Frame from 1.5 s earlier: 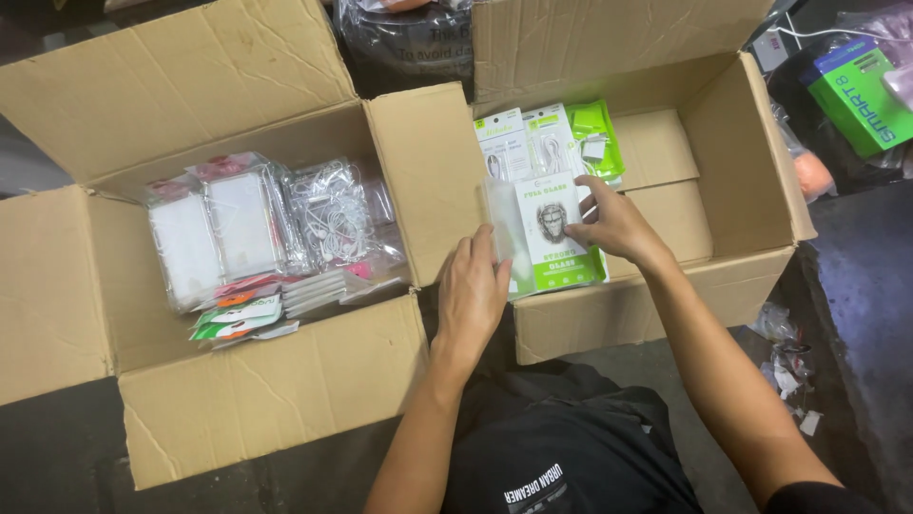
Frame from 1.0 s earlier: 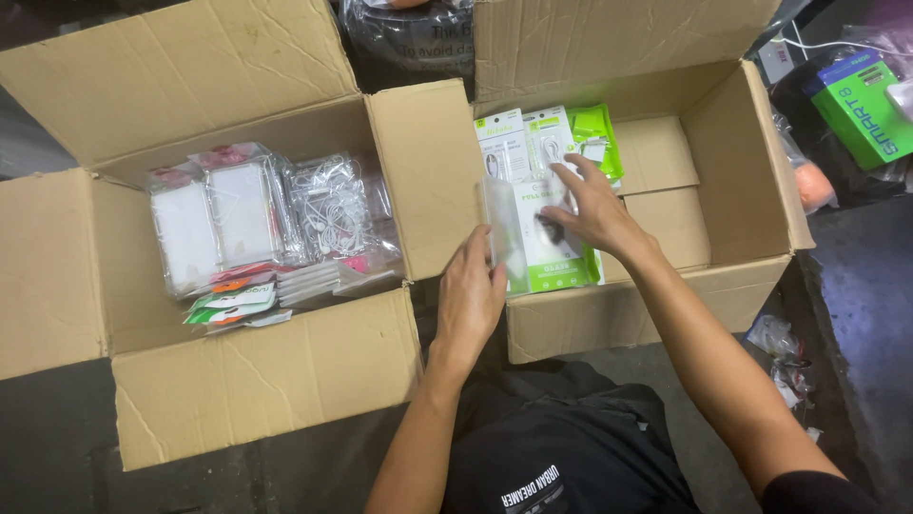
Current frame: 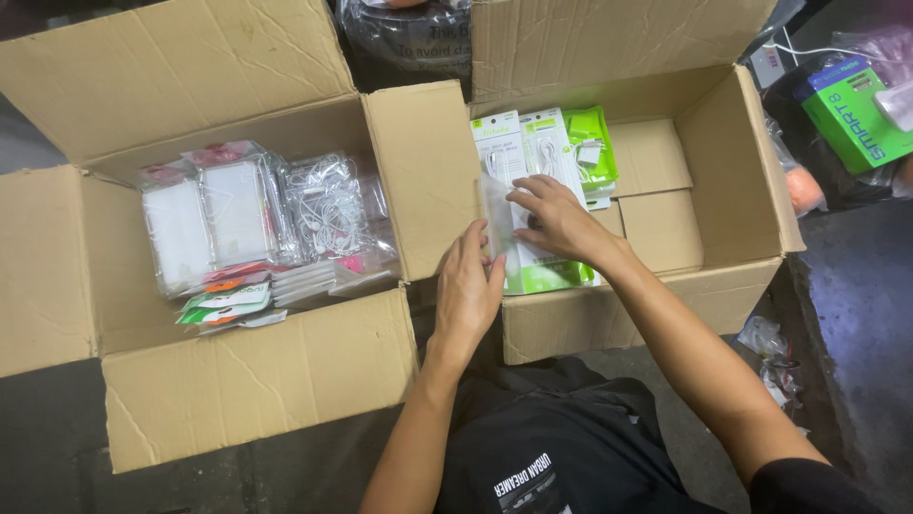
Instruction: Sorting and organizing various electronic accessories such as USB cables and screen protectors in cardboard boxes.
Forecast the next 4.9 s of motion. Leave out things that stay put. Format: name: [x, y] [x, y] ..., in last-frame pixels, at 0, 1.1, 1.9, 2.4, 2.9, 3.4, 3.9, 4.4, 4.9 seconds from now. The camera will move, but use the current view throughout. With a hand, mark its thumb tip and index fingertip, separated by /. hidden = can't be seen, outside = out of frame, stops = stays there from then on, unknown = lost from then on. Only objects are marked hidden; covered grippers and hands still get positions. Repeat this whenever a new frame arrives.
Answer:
Full Glass screen protector pack with gorilla picture: hidden hidden [295, 282] [275, 258] [299, 230] [294, 247] [274, 241] [274, 237] [280, 244]
left hand: [501, 259]/[481, 220] [313, 256]/[317, 245] [273, 273]/[275, 268] [225, 256]/[226, 246] [253, 277]/[244, 248] [232, 302]/[221, 282] [287, 322]/[238, 283] [266, 320]/[261, 295] [257, 320]/[259, 294]
right hand: [519, 238]/[510, 198] [368, 282]/[358, 264] [307, 278]/[301, 266] [320, 246]/[320, 233] [345, 228]/[341, 205] [346, 241]/[336, 221] [318, 259]/[321, 229] [278, 301]/[297, 238] [286, 302]/[305, 237]

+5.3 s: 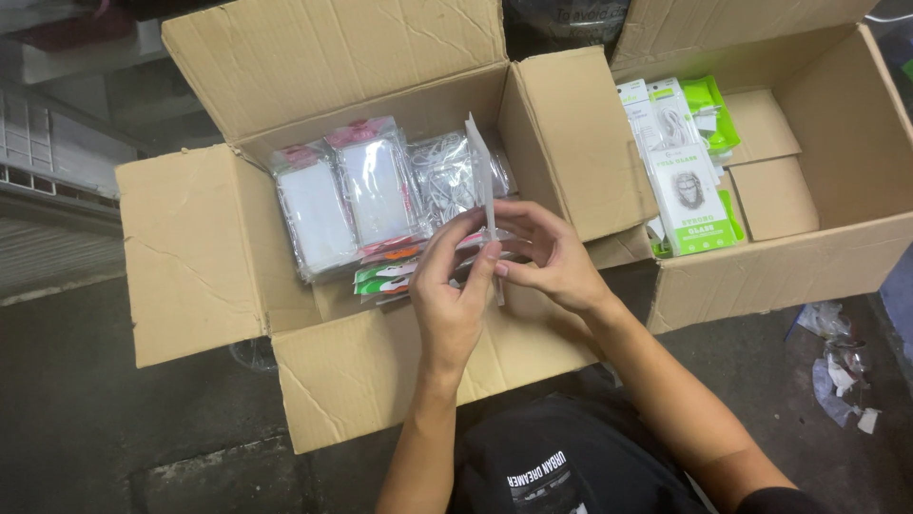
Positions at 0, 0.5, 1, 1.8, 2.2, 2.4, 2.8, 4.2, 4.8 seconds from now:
Full Glass screen protector pack with gorilla picture: [486, 200] [480, 203] [478, 203] [486, 203] [510, 201] [516, 201] [527, 205] [716, 159] [702, 186]
left hand: [496, 244]/[479, 212] [482, 242]/[478, 217] [477, 236]/[478, 211] [469, 236]/[462, 212] [423, 234]/[432, 213] [403, 232]/[420, 214] [414, 233]/[407, 208] [660, 170]/[643, 146] [664, 193]/[651, 166]
right hand: [499, 269]/[493, 206] [495, 267]/[485, 213] [494, 260]/[484, 211] [518, 238]/[494, 208] [522, 230]/[509, 213] [534, 225]/[520, 212] [543, 217]/[526, 205] [721, 143]/[733, 112] [701, 182]/[707, 152]

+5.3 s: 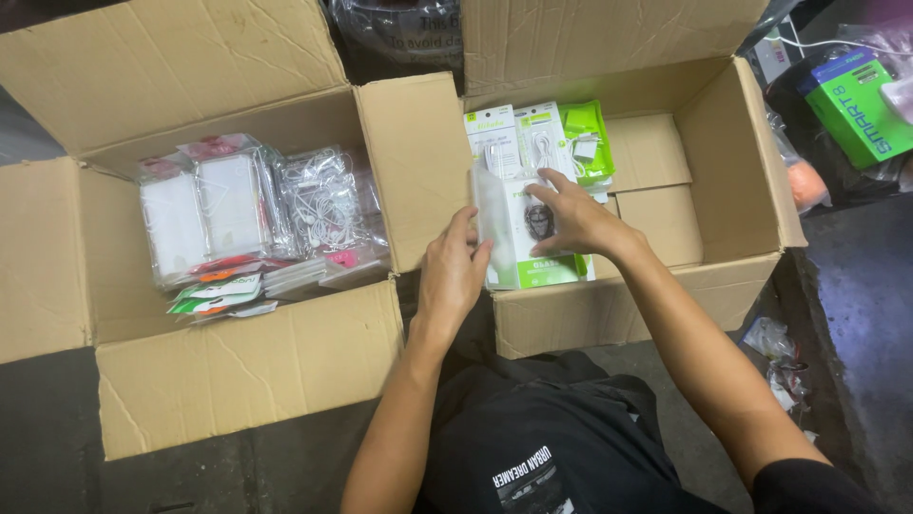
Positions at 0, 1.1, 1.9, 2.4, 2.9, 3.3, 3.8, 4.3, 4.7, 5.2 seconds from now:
Full Glass screen protector pack with gorilla picture: [539, 231] [519, 236] stops
9H tempered glass pack with phone picture: hidden hidden hidden [331, 270] [323, 260] [316, 237] [289, 223] [278, 217] [273, 223] [274, 211]
left hand: [489, 241]/[474, 207] [440, 219]/[420, 186] [322, 269]/[322, 259] [287, 265]/[290, 257] [288, 257]/[290, 247] [307, 265]/[300, 229] [264, 242]/[250, 212] [279, 257]/[262, 228] [268, 273]/[276, 229] [260, 264]/[260, 242]
right hand: [540, 257]/[528, 188] [467, 212]/[473, 151] [361, 263]/[349, 257] [358, 270]/[351, 263] [345, 242]/[333, 232] [327, 194]/[323, 187] [326, 235]/[322, 210] [318, 252]/[311, 217] [295, 268]/[292, 214] [290, 262]/[299, 211]

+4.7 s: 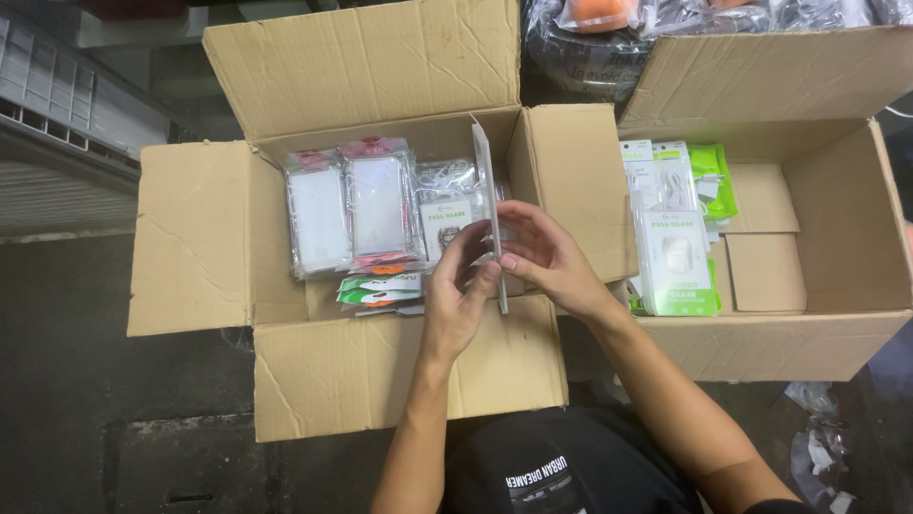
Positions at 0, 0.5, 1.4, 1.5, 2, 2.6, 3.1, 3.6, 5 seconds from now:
9H tempered glass pack with phone picture: [491, 214] [490, 203] [502, 210] [503, 211] [515, 208] [558, 193] [526, 205] [515, 215] [500, 215]
clear plastic case lid with sticker: hidden hidden hidden hidden [468, 202] [441, 204] [472, 186] hidden hidden
left hand: [496, 262]/[485, 220] [477, 252]/[471, 231] [478, 254]/[474, 239] [474, 251]/[469, 234] [460, 250]/[456, 233] [412, 246]/[409, 223] [475, 253]/[470, 224] [483, 260]/[480, 232] [470, 234]/[464, 207]
right hand: [505, 261]/[499, 208] [497, 254]/[500, 206] [499, 265]/[510, 206] [507, 263]/[511, 203] [519, 239]/[513, 219] [581, 209]/[569, 186] [558, 213]/[552, 188] [549, 217]/[547, 185] [544, 222]/[534, 205]

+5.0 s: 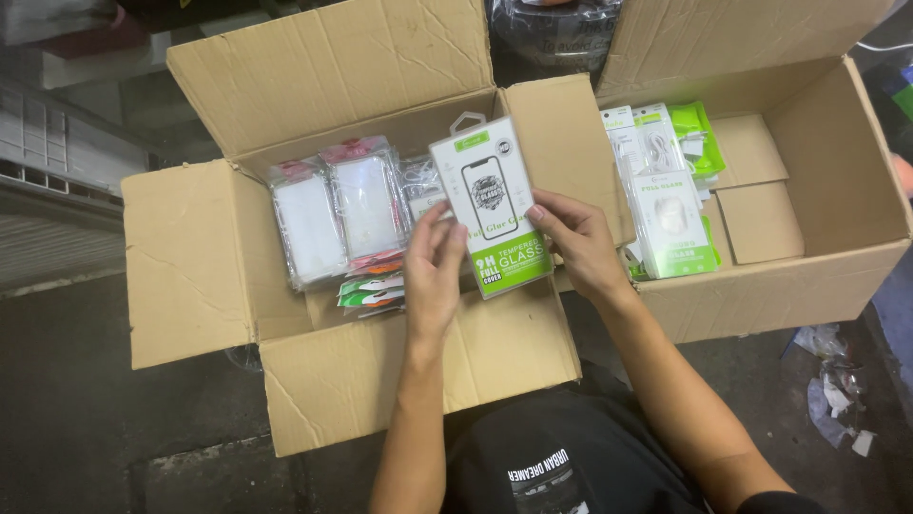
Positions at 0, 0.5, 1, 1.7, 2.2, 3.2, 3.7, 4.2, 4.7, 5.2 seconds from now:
9H tempered glass pack with phone picture: [491, 207] [494, 216] [582, 164] [682, 200] [676, 214] stops
yellow screen protector in frosted case: hidden hidden hidden hidden hidden hidden hidden [475, 242] [460, 236] [474, 190]
left hand: [463, 230]/[454, 204] [443, 168]/[452, 153] [557, 194]/[552, 169] [658, 225]/[626, 180] [655, 223]/[629, 187] [652, 220]/[639, 187] [560, 205]/[559, 185] [449, 237]/[447, 223] [451, 227]/[450, 219] [442, 229]/[426, 194]
right hand: [535, 209]/[523, 193] [535, 230]/[522, 202] [623, 185]/[616, 150] [714, 208]/[713, 184] [701, 223]/[698, 198] [667, 231]/[662, 194] [593, 217]/[581, 189] [493, 236]/[482, 223] [479, 231]/[470, 219] [510, 171]/[507, 150]

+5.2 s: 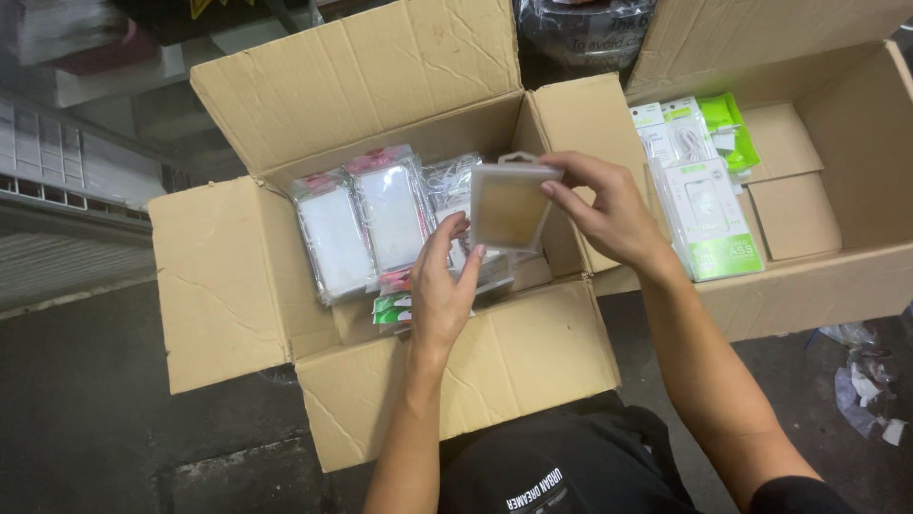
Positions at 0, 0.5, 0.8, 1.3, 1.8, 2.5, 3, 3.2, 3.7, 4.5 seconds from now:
yellow screen protector in frosted case: [508, 208] [517, 197] [532, 203] [550, 212] [594, 201] [582, 185] [572, 210] [573, 210] [580, 211] [549, 233]
frosted plastic case lid: hidden hidden hidden hidden hidden hidden hidden [547, 206] [496, 221] hidden
left hand: [476, 248]/[458, 214] [500, 249]/[492, 218] [516, 251]/[481, 224] [589, 276]/[535, 247] [611, 267]/[584, 236] [587, 265]/[578, 240] [564, 260]/[558, 235] [546, 262]/[540, 239] [493, 276]/[499, 253] [520, 289]/[516, 256]
right hand: [545, 189]/[541, 166] [567, 197]/[552, 174] [570, 206]/[555, 194] [577, 232]/[557, 214] [593, 240]/[589, 183] [583, 237]/[572, 190] [580, 236]/[569, 189] [590, 225]/[562, 197] [592, 220]/[575, 206] [583, 216]/[557, 207]

